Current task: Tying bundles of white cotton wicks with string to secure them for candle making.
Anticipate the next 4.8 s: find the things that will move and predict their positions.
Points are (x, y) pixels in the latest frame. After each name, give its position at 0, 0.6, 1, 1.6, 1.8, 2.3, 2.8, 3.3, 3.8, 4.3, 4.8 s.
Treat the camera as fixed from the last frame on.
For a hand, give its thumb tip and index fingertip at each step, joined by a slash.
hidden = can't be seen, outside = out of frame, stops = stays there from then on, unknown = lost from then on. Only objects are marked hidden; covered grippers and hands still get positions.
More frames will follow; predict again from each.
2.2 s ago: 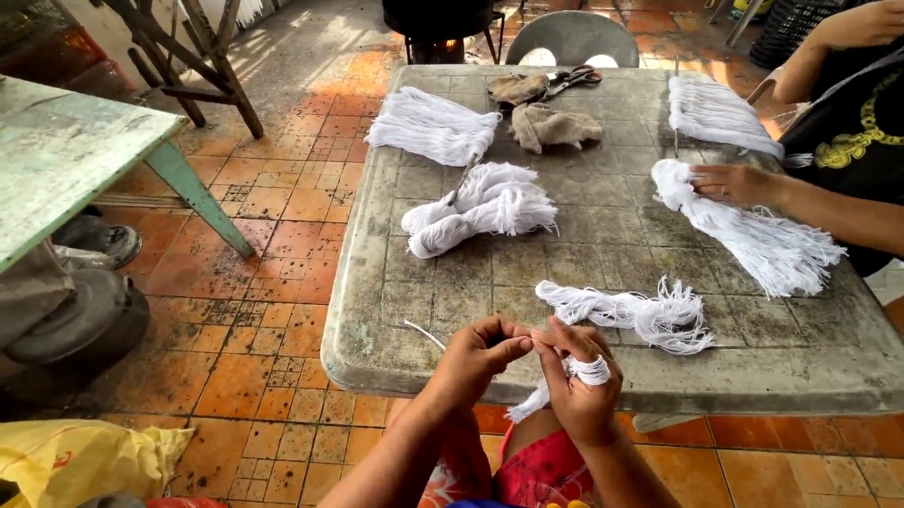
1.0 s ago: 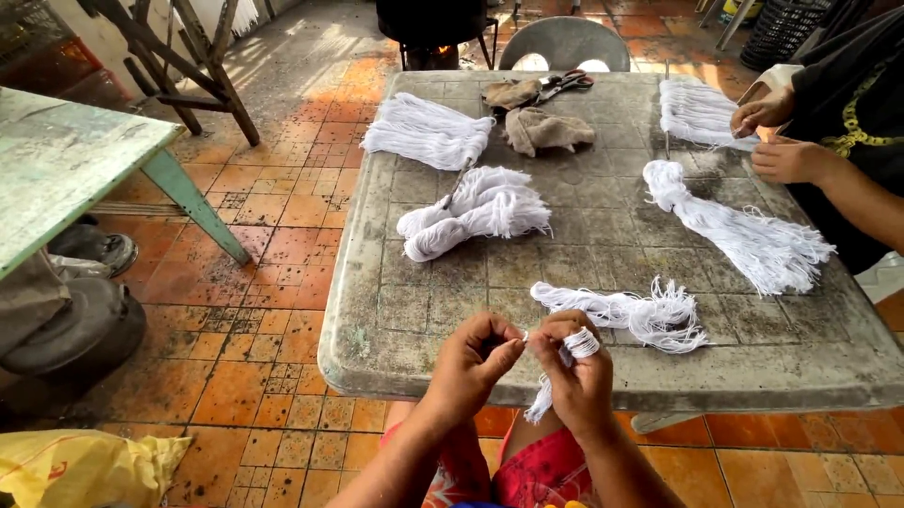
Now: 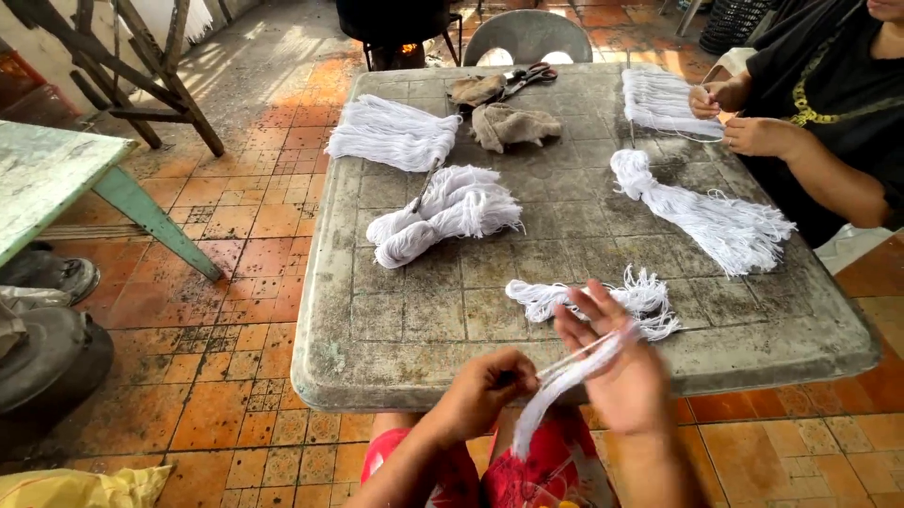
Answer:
small bunch of looped white wicks: (562, 381) (664, 329) (666, 338) (648, 336) (549, 338) (558, 346) (554, 352) (553, 346) (544, 346) (578, 340) (543, 354)
white cotton wick strand: hidden hidden hidden (132, 319) (391, 321) (467, 334) (470, 330) (445, 332) (434, 340) (442, 318) (464, 350)
left hand: (532, 381)/(531, 384) (576, 308)/(573, 306) (569, 285)/(564, 282) (215, 264)/(220, 274) (440, 295)/(434, 300) (400, 300)/(395, 301) (438, 317)/(434, 313) (367, 321)/(362, 321) (345, 341)/(341, 341) (351, 325)/(345, 324) (493, 358)/(498, 341)
right hand: (600, 334)/(605, 287) (611, 311)/(601, 277) (610, 314)/(600, 290) (589, 306)/(592, 279) (483, 326)/(477, 302) (549, 305)/(544, 303) (543, 305)/(539, 304) (528, 319)/(532, 332) (518, 334)/(518, 338) (554, 318)/(556, 316) (498, 355)/(495, 348)

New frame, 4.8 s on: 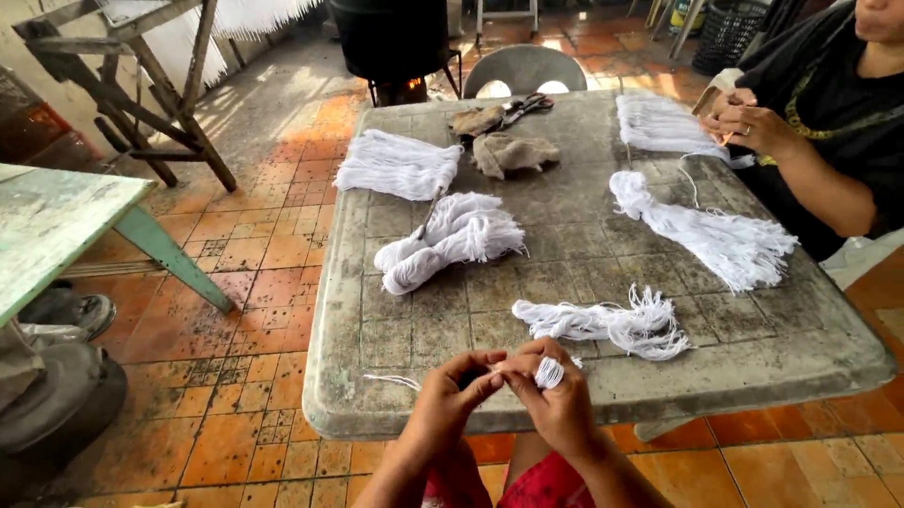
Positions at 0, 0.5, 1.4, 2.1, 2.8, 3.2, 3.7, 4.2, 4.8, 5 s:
small bunch of looped white wicks: (549, 373) (525, 409) (552, 388) (670, 367) (677, 367) (626, 360) (563, 360) (579, 371) stops
white cotton wick strand: (473, 371) (455, 391) (519, 365) (625, 382) hidden hidden hidden hidden hidden hidden
white cotton wick strand: hidden hidden hidden hidden (467, 296) (236, 338) (464, 367) (479, 334) (494, 331) (496, 330)
left hand: (501, 379)/(506, 362) (517, 386)/(520, 385) (509, 369)/(503, 370) (536, 370)/(534, 372) (413, 289)/(413, 296) (360, 332)/(354, 323) (489, 377)/(481, 383) (364, 341)/(359, 343) (478, 343)/(470, 345) (459, 330)/(455, 333)
right hand: (505, 375)/(502, 368) (518, 381)/(512, 382) (538, 359)/(532, 364) (772, 312)/(769, 270) (585, 339)/(602, 305) (566, 341)/(568, 320) (507, 362)/(501, 357) (578, 327)/(570, 332) (575, 329)/(567, 332) (570, 330)/(564, 333)

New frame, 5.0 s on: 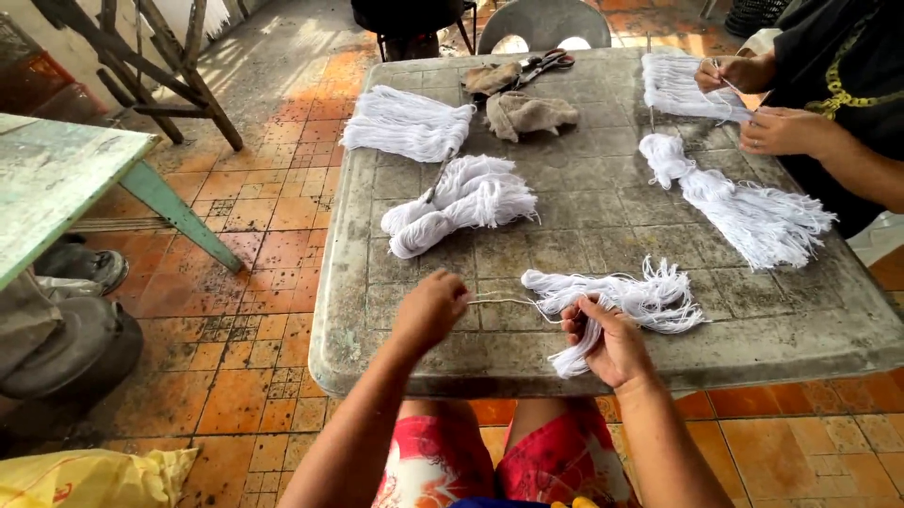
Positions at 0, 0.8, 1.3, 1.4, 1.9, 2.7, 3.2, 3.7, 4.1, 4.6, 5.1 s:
small bunch of looped white wicks: (585, 340) (571, 350) (567, 335) (555, 350) (560, 342) (556, 350) (551, 360) (658, 334) (704, 332) (678, 341) (563, 356)
white cotton wick strand: (506, 299) (477, 311) (470, 343) (451, 344) (507, 337) (517, 336) (529, 334) (597, 333) hidden hidden hidden
white cotton wick strand: hidden hidden hidden hidden hidden hidden hidden hidden hidden (314, 249) (471, 314)
left hand: (468, 297)/(464, 301) (402, 307)/(394, 306) (426, 306)/(425, 298) (485, 320)/(495, 300) (508, 342)/(503, 344) (511, 336)/(507, 340) (521, 337)/(520, 333) (545, 346)/(539, 349) (564, 294)/(560, 287) (245, 242)/(256, 251) (469, 296)/(466, 300)
right hand: (582, 301)/(576, 304) (563, 304)/(561, 310) (524, 337)/(525, 335) (502, 350)/(506, 341) (523, 340)/(518, 340) (522, 331)/(520, 326) (565, 329)/(557, 339) (804, 281)/(764, 251) (637, 300)/(647, 263) (610, 326)/(632, 273) (493, 331)/(487, 308)

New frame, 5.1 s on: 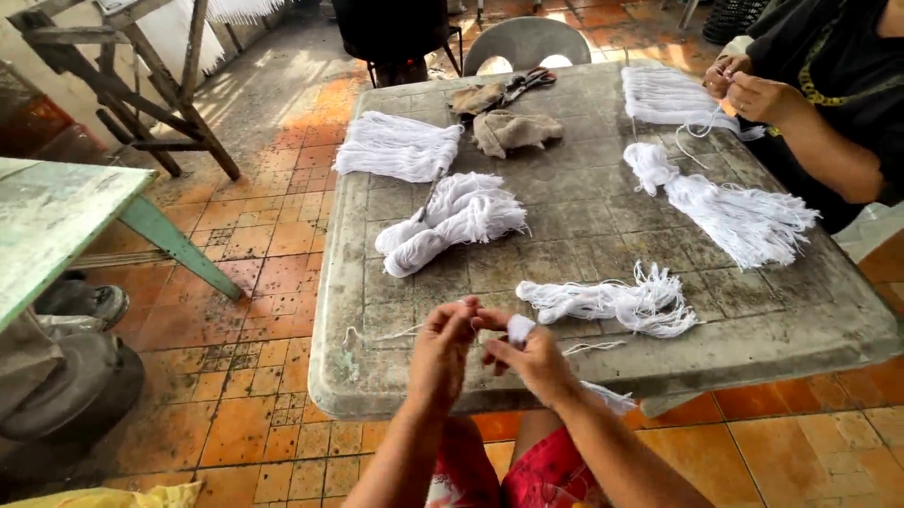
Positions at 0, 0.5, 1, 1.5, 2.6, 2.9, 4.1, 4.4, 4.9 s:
small bunch of looped white wicks: (558, 364) (578, 372) (583, 370) (583, 369) (517, 370) (525, 369) (534, 358) (520, 380) (573, 356)
white cotton wick strand: (466, 327) (481, 322) (484, 331) (489, 328) (464, 360) (479, 359) (505, 341) (494, 344) hidden
left hand: (462, 309)/(460, 314) (386, 297)/(383, 299) (425, 343)/(417, 342) (422, 310)/(416, 312) (486, 367)/(491, 352) (487, 366)/(478, 367) (496, 348)/(495, 347) (507, 352)/(506, 355) (510, 378)/(504, 381)
right hand: (487, 343)/(481, 321) (561, 318)/(559, 321) (567, 312)/(562, 314) (564, 315)/(560, 316) (480, 362)/(475, 357) (499, 353)/(496, 354) (541, 331)/(535, 340) (499, 419)/(489, 342) (665, 295)/(635, 265)

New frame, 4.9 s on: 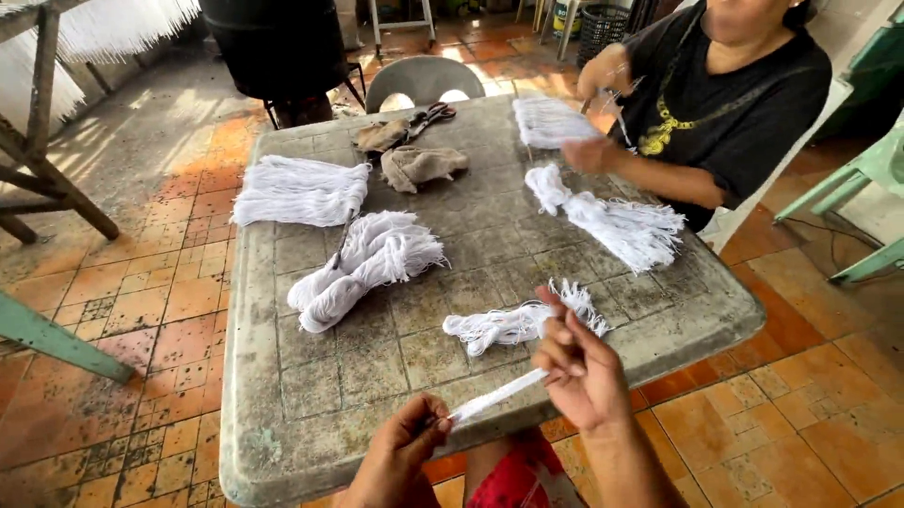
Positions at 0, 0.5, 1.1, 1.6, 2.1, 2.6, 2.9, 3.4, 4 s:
small bunch of looped white wicks: (506, 391) (571, 344) (574, 349) (573, 347) (572, 349) (575, 346) (579, 347) (561, 370) (509, 410)
white cotton wick strand: hidden hidden hidden hidden hidden hidden (390, 337) (257, 417) (372, 409)
left hand: (449, 424)/(443, 429) (390, 382)/(390, 386) (398, 386)/(396, 391) (397, 387)/(396, 390) (430, 356)/(428, 359) (461, 339)/(456, 337) (317, 363)/(325, 355) (357, 403)/(355, 402) (428, 416)/(420, 420)
right hand: (577, 319)/(548, 293) (505, 326)/(522, 272) (498, 335)/(499, 295) (499, 336)/(496, 298) (499, 338)/(496, 299) (501, 338)/(494, 302) (510, 333)/(506, 296) (487, 362)/(490, 335) (426, 417)/(428, 424)

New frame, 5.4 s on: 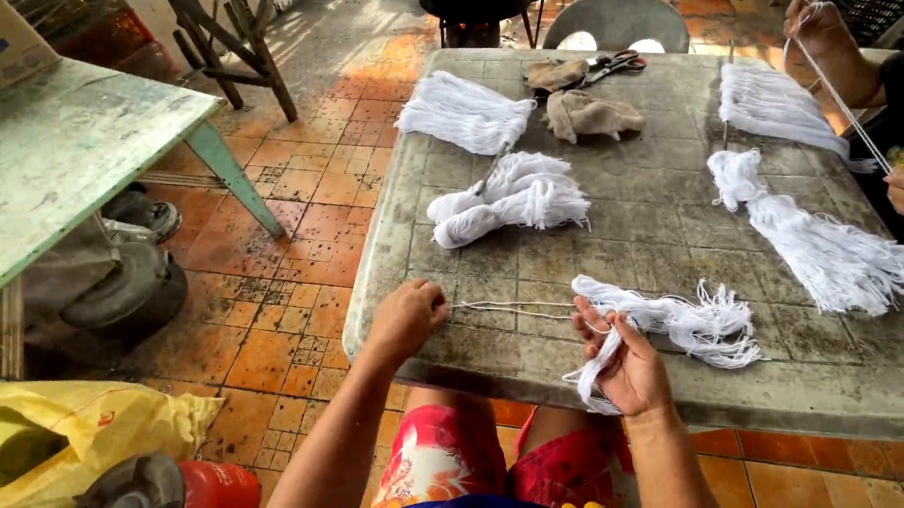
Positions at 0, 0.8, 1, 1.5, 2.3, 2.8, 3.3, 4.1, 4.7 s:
small bunch of looped white wicks: (595, 367) (618, 378) (630, 384) (619, 392) (537, 409) (562, 390) (582, 380) (593, 381) (573, 385)
white cotton wick strand: (511, 308) (530, 308) (523, 315) (474, 349) (456, 349) (533, 360) (560, 348) (580, 361) (543, 342)
left hand: (445, 309)/(438, 312) (434, 303)/(429, 302) (420, 302)/(414, 299) (545, 377)/(552, 347) (540, 421)/(548, 406) (524, 363)/(523, 359) (552, 355)/(548, 360) (557, 364)/(561, 359) (534, 348)/(537, 357)
right hand: (616, 319)/(612, 322) (649, 328)/(647, 329) (633, 339)/(627, 344) (548, 368)/(551, 365) (522, 379)/(530, 401) (541, 370)/(539, 372) (562, 351)/(568, 348) (615, 355)/(600, 365) (554, 378)/(548, 378)

